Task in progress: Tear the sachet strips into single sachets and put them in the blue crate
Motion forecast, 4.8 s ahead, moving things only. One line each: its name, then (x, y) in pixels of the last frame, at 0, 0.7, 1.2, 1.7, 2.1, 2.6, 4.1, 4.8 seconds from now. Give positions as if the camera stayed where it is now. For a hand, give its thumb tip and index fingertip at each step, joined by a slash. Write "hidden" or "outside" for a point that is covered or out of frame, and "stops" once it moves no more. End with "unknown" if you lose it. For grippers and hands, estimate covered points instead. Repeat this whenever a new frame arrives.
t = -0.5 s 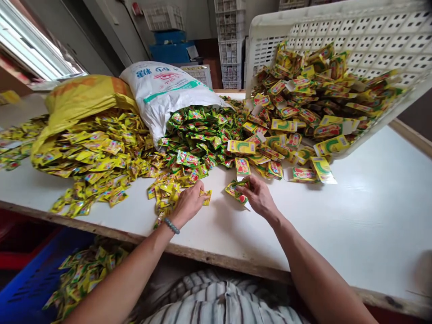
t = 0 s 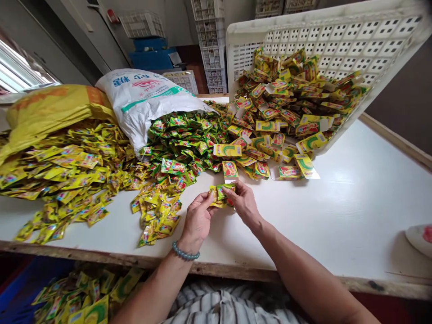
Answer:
small yellow carton: (230, 170) (230, 170) (228, 201) (224, 201) (223, 207) (217, 205) (215, 209) (211, 204)
bunch of green and yellow sachets: (225, 193) (241, 180) (248, 174) (240, 179) (236, 187) (227, 188) hidden hidden
left hand: (217, 194)/(214, 192) (223, 189)/(217, 187) (230, 211)/(225, 195) (229, 199)/(221, 195) (229, 206)/(227, 197) (225, 200)/(224, 191) (221, 195)/(212, 185) (213, 189)/(209, 184)
right hand: (222, 188)/(226, 188) (233, 180)/(238, 178) (245, 178)/(244, 177) (239, 179)/(244, 175) (233, 192)/(235, 188) (226, 185)/(232, 192) (219, 192)/(220, 193) (217, 195)/(213, 183)

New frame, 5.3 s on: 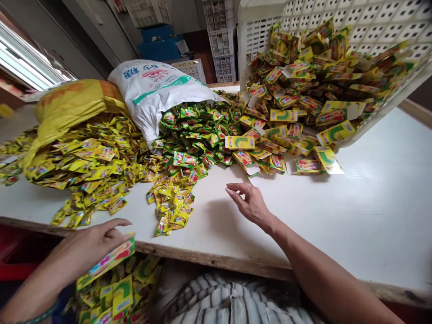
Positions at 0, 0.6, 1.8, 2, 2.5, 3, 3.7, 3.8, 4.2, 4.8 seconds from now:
small yellow carton: (244, 160) (244, 160) (244, 160) (244, 160) (247, 161) (236, 172) (220, 197) (226, 198) (232, 193) (232, 199)
bunch of green and yellow sachets: hidden (197, 176) (236, 182) (236, 184) (275, 162) (277, 161) (240, 187) (244, 180) (263, 168) (248, 176)
left hand: (136, 228)/(132, 222) (201, 182)/(198, 177) (237, 189)/(234, 183) (241, 189)/(235, 182) (238, 171)/(248, 157) (239, 160)/(240, 158) (229, 198)/(213, 179) (234, 201)/(226, 189) (240, 191)/(236, 186) (242, 196)/(239, 187)
right hand: (228, 190)/(224, 189) (234, 186)/(231, 191) (235, 182)/(243, 188) (236, 183)/(237, 184) (268, 161)/(267, 163) (268, 158)/(266, 162) (233, 184)/(237, 189) (237, 179)/(241, 183) (258, 165)/(256, 165) (245, 173)/(249, 178)

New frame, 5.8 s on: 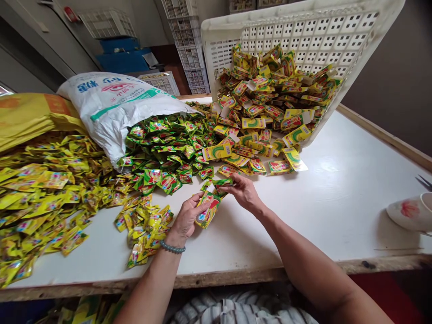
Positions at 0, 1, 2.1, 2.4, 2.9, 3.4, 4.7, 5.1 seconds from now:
small yellow carton: (207, 211) (207, 211) (209, 212) (209, 212) (194, 216) hidden hidden hidden
bunch of green and yellow sachets: hidden hidden (209, 185) (209, 185) (209, 185) (211, 194) (216, 189) (224, 186)
left hand: (215, 202)/(211, 195) (217, 202)/(212, 192) (212, 199)/(201, 192) (213, 199)/(204, 193) (198, 199)/(191, 194) (103, 247)/(102, 245) (220, 192)/(210, 187) (221, 185)/(217, 184)
right hand: (219, 187)/(224, 188) (210, 193)/(212, 202) (211, 193)/(209, 195) (212, 195)/(210, 194) (201, 206)/(194, 196) (210, 199)/(207, 193) (222, 182)/(223, 178) (222, 184)/(224, 186)

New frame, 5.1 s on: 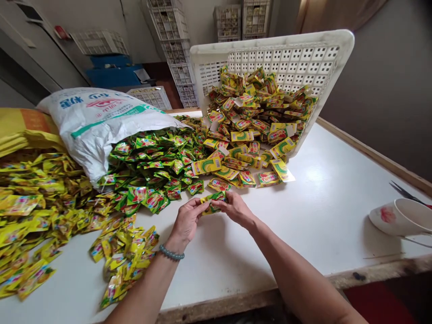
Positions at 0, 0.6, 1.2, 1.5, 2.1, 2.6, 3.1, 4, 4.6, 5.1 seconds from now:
small yellow carton: (219, 184) (218, 196) (199, 222) (202, 222) (206, 225) (208, 226) (205, 224) (202, 220) (198, 215) (199, 221)
bunch of green and yellow sachets: (213, 202) (232, 189) (220, 200) (218, 201) (224, 205) (225, 206) (216, 202) hidden hidden hidden
left hand: (211, 201)/(207, 200) (222, 207)/(215, 194) (204, 219)/(199, 214) (206, 220)/(203, 213) (211, 222)/(208, 214) (214, 223)/(213, 212) (212, 220)/(209, 209) (207, 213)/(203, 203) (197, 204)/(191, 196) (204, 210)/(197, 202)
right hand: (212, 200)/(215, 202) (229, 188)/(232, 190) (216, 200)/(223, 199) (215, 202)/(220, 202) (222, 207)/(228, 207) (226, 207)/(228, 208) (215, 206)/(215, 203) (209, 202)/(211, 208) (203, 207)/(204, 199) (206, 206)/(207, 196)

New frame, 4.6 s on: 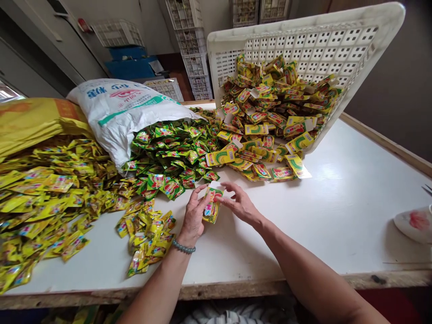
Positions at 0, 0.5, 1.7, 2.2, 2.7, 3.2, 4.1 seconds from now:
small yellow carton: (212, 204) (213, 209) (212, 215) (213, 215) (207, 214) hidden hidden
bunch of green sachets: hidden hidden hidden hidden hidden (210, 177) (223, 197)
left hand: (212, 193)/(206, 186) (218, 200)/(211, 191) (219, 204)/(215, 194) (219, 203)/(217, 196) (210, 197)/(207, 191) unknown
right hand: (218, 196)/(218, 189) (220, 196)/(220, 186) (224, 203)/(217, 205) (220, 199)/(215, 200) (217, 203)/(214, 195) (214, 188)/(210, 178) (222, 190)/(226, 194)

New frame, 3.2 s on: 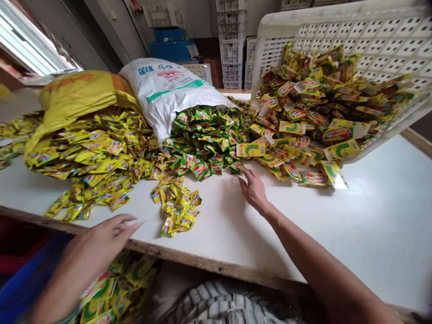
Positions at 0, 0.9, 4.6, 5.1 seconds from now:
bunch of green sachets: (238, 168) (250, 190) hidden hidden
right hand: (240, 179)/(237, 169) (251, 183)/(251, 187) unknown

